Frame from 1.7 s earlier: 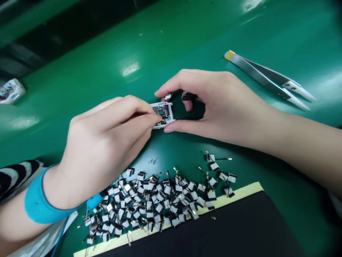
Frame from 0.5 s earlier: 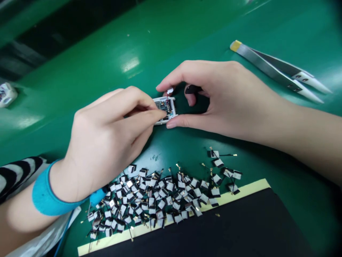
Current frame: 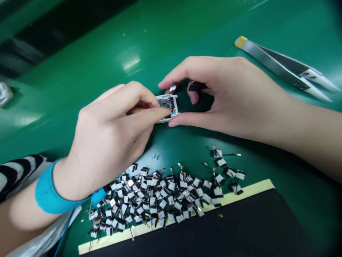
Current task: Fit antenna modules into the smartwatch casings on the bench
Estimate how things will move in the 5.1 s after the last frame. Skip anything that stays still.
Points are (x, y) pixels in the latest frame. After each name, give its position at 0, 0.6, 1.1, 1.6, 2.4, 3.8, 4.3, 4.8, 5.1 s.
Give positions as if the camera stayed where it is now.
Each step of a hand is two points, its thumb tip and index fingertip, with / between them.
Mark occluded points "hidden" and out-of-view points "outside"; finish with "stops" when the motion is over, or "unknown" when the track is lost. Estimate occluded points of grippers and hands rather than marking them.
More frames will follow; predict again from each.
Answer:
white smartwatch casing: (166, 107) (167, 107) (162, 104) (154, 106) (146, 108) hidden hidden hidden hidden
black pressing stick: (197, 86) (197, 85) (207, 83) (221, 80) (193, 94) hidden hidden hidden hidden
left hand: (160, 117)/(167, 115) (160, 116)/(168, 116) (159, 115)/(171, 116) (156, 115)/(168, 116) (154, 114)/(158, 124) (156, 135)/(152, 129) unknown
right hand: (171, 124)/(163, 92) (170, 124)/(163, 91) (201, 71)/(174, 63) (203, 97)/(194, 86) (182, 107)/(198, 100) unknown

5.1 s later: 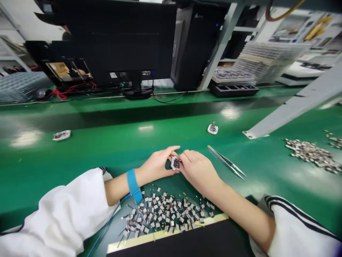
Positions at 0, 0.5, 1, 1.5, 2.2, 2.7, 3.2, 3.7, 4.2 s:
white smartwatch casing: (176, 163) (177, 167) (178, 167) (179, 162) (177, 158) (177, 162) (170, 152) (132, 127) (132, 127)
white smartwatch casing: (213, 129) (213, 129) (213, 129) (213, 129) (213, 129) (213, 129) (213, 129) (190, 133) (187, 155)
left hand: (179, 172)/(182, 148) (180, 176)/(182, 149) (179, 174)/(181, 148) (179, 169)/(179, 146) (177, 166)/(173, 146) (177, 170)/(175, 148) (171, 157)/(169, 139) (161, 152)/(169, 149) (187, 185)/(208, 197)
right hand: (181, 161)/(180, 162) (177, 160)/(180, 164) (177, 161)/(177, 163) (180, 156)/(179, 158) (180, 156)/(176, 155) (173, 155)/(177, 157) (193, 143)/(182, 144) (194, 137)/(189, 126) (184, 159)/(183, 150)

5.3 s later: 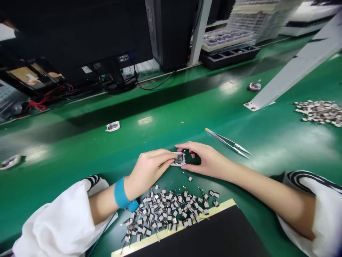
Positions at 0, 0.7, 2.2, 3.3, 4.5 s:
black pressing stick: (191, 152) (187, 151) (188, 151) (185, 156) (198, 152)
left hand: (174, 160)/(180, 158) (174, 165)/(177, 161) (177, 164)/(179, 161) (176, 163)/(174, 165) (168, 165)/(182, 142)
right hand: (184, 166)/(176, 147) (181, 164)/(174, 150) (182, 164)/(176, 150) (183, 159)/(187, 160) (186, 154)/(188, 155)

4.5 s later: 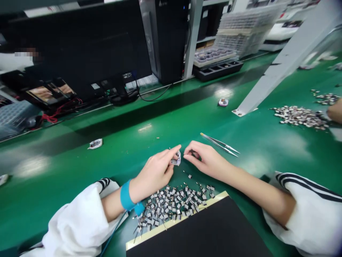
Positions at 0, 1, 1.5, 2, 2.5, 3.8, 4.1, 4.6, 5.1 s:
white smartwatch casing: (175, 158) (173, 161) (175, 163) (176, 158) (174, 159) (129, 131) (126, 136) stops
purple smartwatch casing: (223, 103) (223, 103) (223, 103) (223, 103) (223, 103) (207, 109) (206, 109) (181, 162) (178, 167)
left hand: (171, 165)/(181, 146) (174, 169)/(176, 145) (175, 171)/(175, 147) (175, 168)/(174, 144) (175, 167)/(172, 146) (148, 140)/(150, 130) (188, 181)/(192, 181) (175, 174)/(180, 171) (178, 168)/(183, 166)
right hand: (185, 156)/(186, 157) (176, 159)/(178, 159) (171, 159)/(174, 159) (177, 154)/(176, 157) (174, 156)/(175, 156) (209, 112)/(206, 107) (203, 109)/(204, 107) (184, 168)/(181, 159) (185, 165)/(181, 155)

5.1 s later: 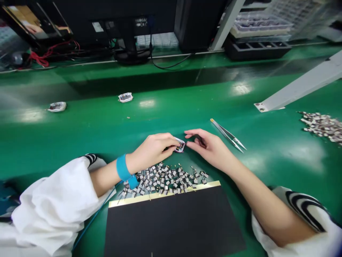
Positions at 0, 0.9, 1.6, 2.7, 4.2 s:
black pressing stick: (197, 138) (190, 140) (190, 140) (190, 140) (201, 133)
right hand: (185, 145)/(183, 135) (179, 151)/(178, 137) (180, 150)/(179, 138) (180, 149)/(180, 139) (199, 136)/(190, 130)

